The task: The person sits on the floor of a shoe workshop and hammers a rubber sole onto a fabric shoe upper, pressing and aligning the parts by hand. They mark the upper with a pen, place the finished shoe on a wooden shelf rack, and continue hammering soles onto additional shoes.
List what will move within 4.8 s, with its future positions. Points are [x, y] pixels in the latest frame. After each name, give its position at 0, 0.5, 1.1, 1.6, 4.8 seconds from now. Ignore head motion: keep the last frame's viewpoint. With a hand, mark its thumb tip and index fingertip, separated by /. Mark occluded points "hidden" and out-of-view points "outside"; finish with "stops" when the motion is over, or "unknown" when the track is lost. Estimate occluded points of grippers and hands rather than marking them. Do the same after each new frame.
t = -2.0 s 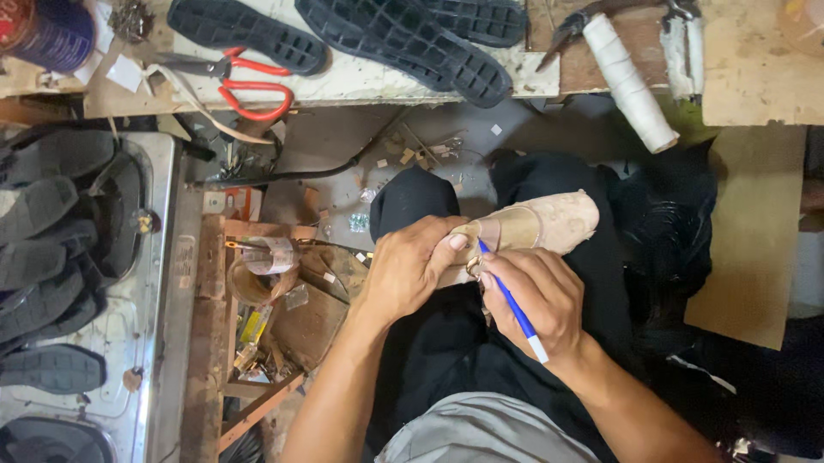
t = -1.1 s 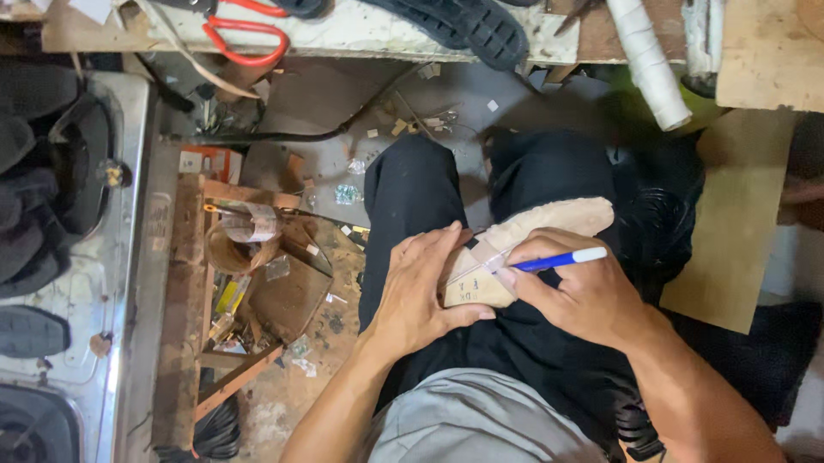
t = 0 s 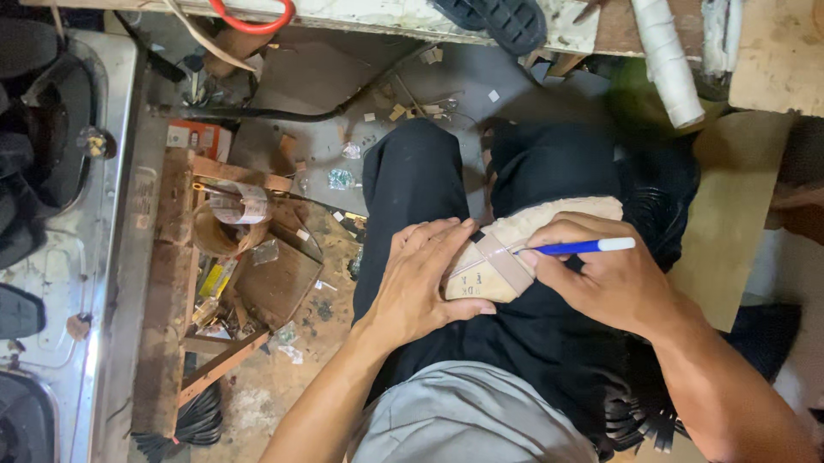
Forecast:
beige fabric shoe with buckle: [528, 242] [527, 244] [527, 228] [488, 243] hidden
blue pen with white cap: [577, 247] [575, 276] [654, 288] [598, 275] hidden
left hand: [489, 316]/[469, 222] [486, 314]/[469, 230] [478, 281]/[478, 224] [427, 289]/[462, 241] unknown
right hand: [530, 256]/[542, 249] [541, 294]/[551, 281] [631, 266]/[636, 241] [581, 239]/[586, 220] [507, 240]/[512, 230]

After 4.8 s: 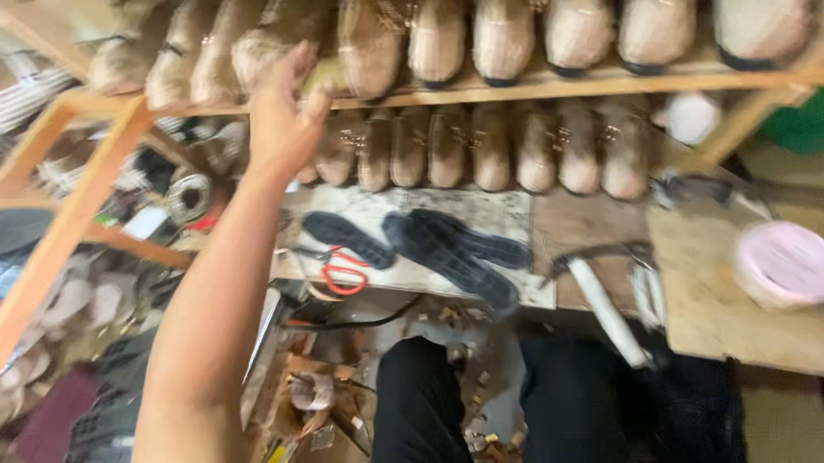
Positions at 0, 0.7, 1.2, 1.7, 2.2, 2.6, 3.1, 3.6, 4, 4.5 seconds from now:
beige fabric shoe with buckle: [281, 45] [244, 43] [473, 392] outside outside outside outside outside outside outside
left hand: [330, 73]/[300, 24] [207, 9]/[189, 20] [438, 460]/[416, 400] outside/[471, 419] outside/[498, 451] outside/[494, 445] outside outside [460, 437]/[486, 441] [420, 412]/[464, 423]

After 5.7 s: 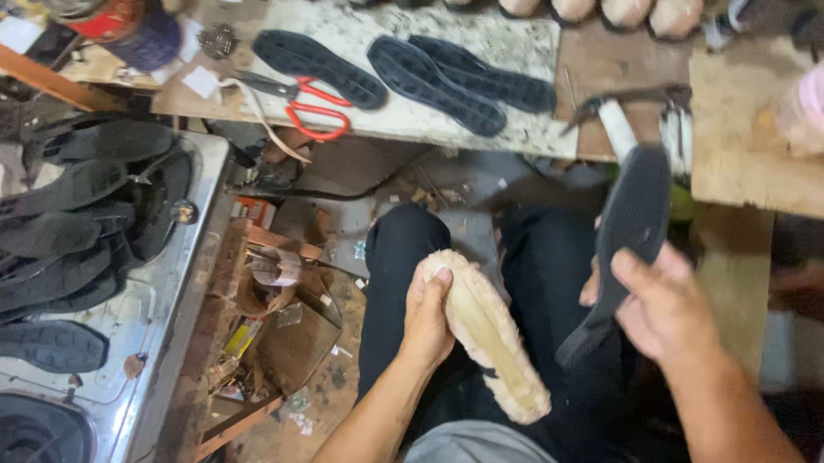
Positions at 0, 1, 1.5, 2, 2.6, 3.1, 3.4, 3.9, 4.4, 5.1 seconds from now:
beige fabric shoe with buckle: [487, 334] [486, 333] [488, 336] [483, 366] [473, 391] [480, 390] [484, 391] [481, 382] [510, 297] [520, 285]
black rubber sole: [623, 247] [515, 376] [517, 386] [487, 405] [461, 427] [473, 421] [481, 424] [479, 413] [521, 343] [523, 335]
left hand: [447, 276]/[455, 260] [454, 320]/[490, 294] [475, 352]/[485, 311] [452, 368]/[460, 347] [411, 404]/[408, 384] [440, 405]/[436, 385] [467, 413]/[450, 386] [449, 395]/[442, 376] [495, 368]/[484, 333] [516, 318]/[504, 299]
right hand: [618, 261]/[607, 227] [533, 384]/[527, 382] [526, 396]/[520, 391] [492, 421]/[491, 411] [512, 458]/[514, 434] [505, 439]/[511, 422] [504, 436]/[511, 421] [514, 425]/[514, 386] [538, 330]/[548, 293] [531, 331]/[548, 307]

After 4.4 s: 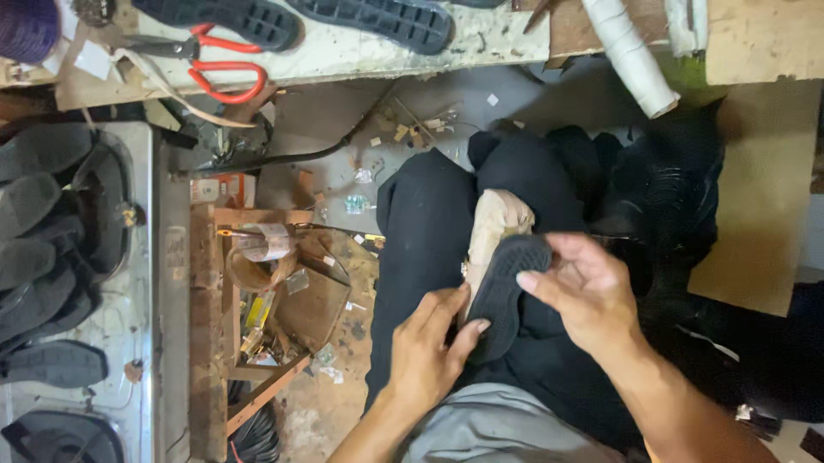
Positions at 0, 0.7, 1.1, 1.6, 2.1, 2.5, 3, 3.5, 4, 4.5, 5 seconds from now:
beige fabric shoe with buckle: [491, 244] [498, 230] [501, 224] [494, 255] [468, 296] [461, 312] [447, 323] [445, 332] [448, 336] [441, 339] [471, 351]
black rubber sole: [505, 296] [500, 294] [502, 290] [495, 318] [491, 341] [461, 342] [440, 358] [447, 368] [444, 370] [444, 377] [472, 373]
left hand: [482, 322]/[466, 289] [495, 271]/[477, 252] [498, 262]/[484, 203] [506, 277]/[504, 242] [480, 336]/[471, 283] [465, 353]/[465, 319] [427, 372]/[433, 329] [430, 368]/[426, 346] [430, 369]/[424, 348] [429, 394]/[429, 361] [463, 385]/[491, 328]
right hand: [526, 275]/[534, 232] [518, 277]/[534, 249] [517, 268]/[532, 241] [504, 295]/[521, 267] [487, 341]/[504, 315] [473, 352]/[491, 335] [460, 374]/[478, 356] [465, 371]/[479, 357] [462, 375]/[483, 369] [466, 372]/[484, 351] [490, 377]/[499, 365]

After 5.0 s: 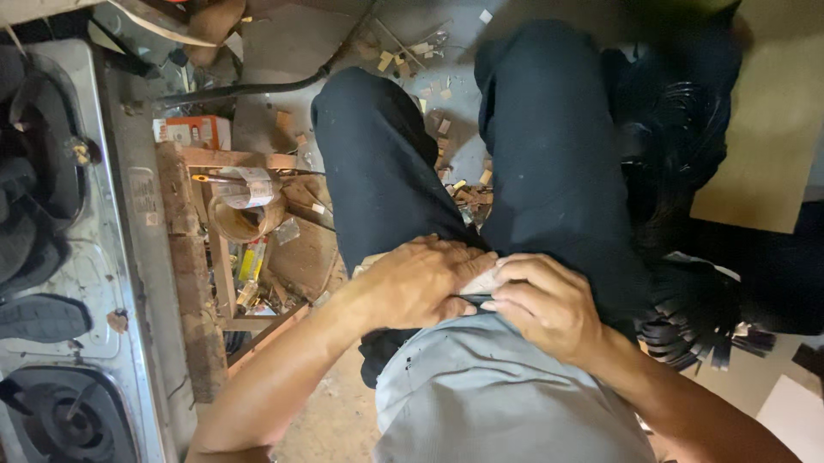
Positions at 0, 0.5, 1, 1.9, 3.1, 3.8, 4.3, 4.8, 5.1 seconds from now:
beige fabric shoe with buckle: [470, 280] [476, 296] [499, 306] [488, 252] [475, 275] [482, 254] [483, 255] [478, 247] [475, 248]
black rubber sole: [471, 302] [487, 321] [500, 328] hidden [500, 258] [515, 240] [519, 241] [513, 238] [510, 239]
cobbler's hammer with white-wrapped handle: outside outside outside outside outside [620, 287] [613, 228] [607, 196] [597, 171]
left hand: [463, 315]/[490, 257] [457, 333]/[489, 272] [472, 349]/[500, 284] [460, 228]/[417, 115] [444, 162]/[455, 146] [487, 154]/[494, 151] [498, 155]/[501, 154] [526, 215]/[496, 152] [519, 218]/[500, 164]
right hand: [490, 305]/[500, 292] [512, 322]/[518, 281] [515, 328]/[518, 301] [501, 304]/[518, 235] outside [551, 298]/[550, 268] [560, 240]/[557, 227] [555, 210]/[561, 234] [550, 186]/[568, 223]

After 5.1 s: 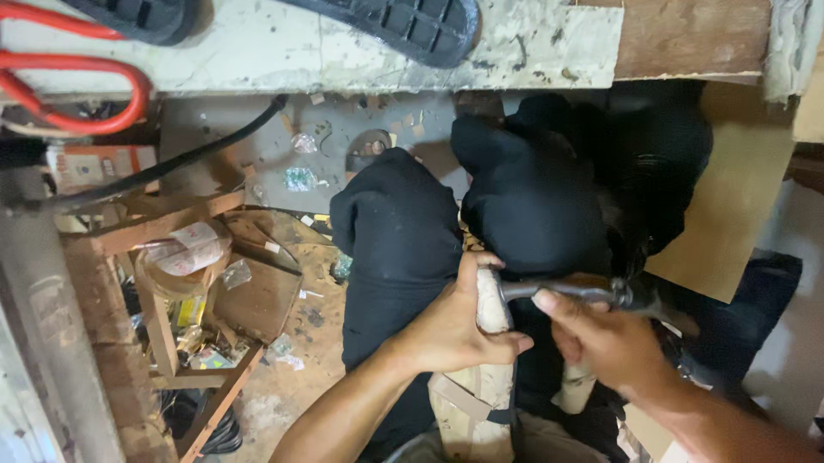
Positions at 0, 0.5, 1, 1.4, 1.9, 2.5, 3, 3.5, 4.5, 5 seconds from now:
beige fabric shoe with buckle: [476, 373] [506, 372] outside outside outside [483, 351] [467, 308] [467, 303] [479, 356] [475, 342]
black rubber sole: [512, 367] [523, 364] outside outside outside [520, 349] [502, 305] [503, 298] [513, 344] [509, 327]
cobbler's hammer with white-wrapped handle: [599, 297] outside outside outside outside outside outside [614, 398] [620, 379] [633, 372]
left hand: [524, 349]/[497, 267] [525, 403]/[528, 325] outside/[565, 435] outside outside [473, 360]/[521, 345] [449, 319]/[510, 333] [451, 319]/[507, 335] [472, 306]/[473, 251] [482, 283]/[480, 253]
right hand: [547, 296]/[566, 340] [561, 415]/[566, 374] outside outside outside/[602, 405] outside [532, 453]/[541, 427] [546, 351]/[544, 332] [555, 348]/[538, 336] [539, 352]/[519, 338]

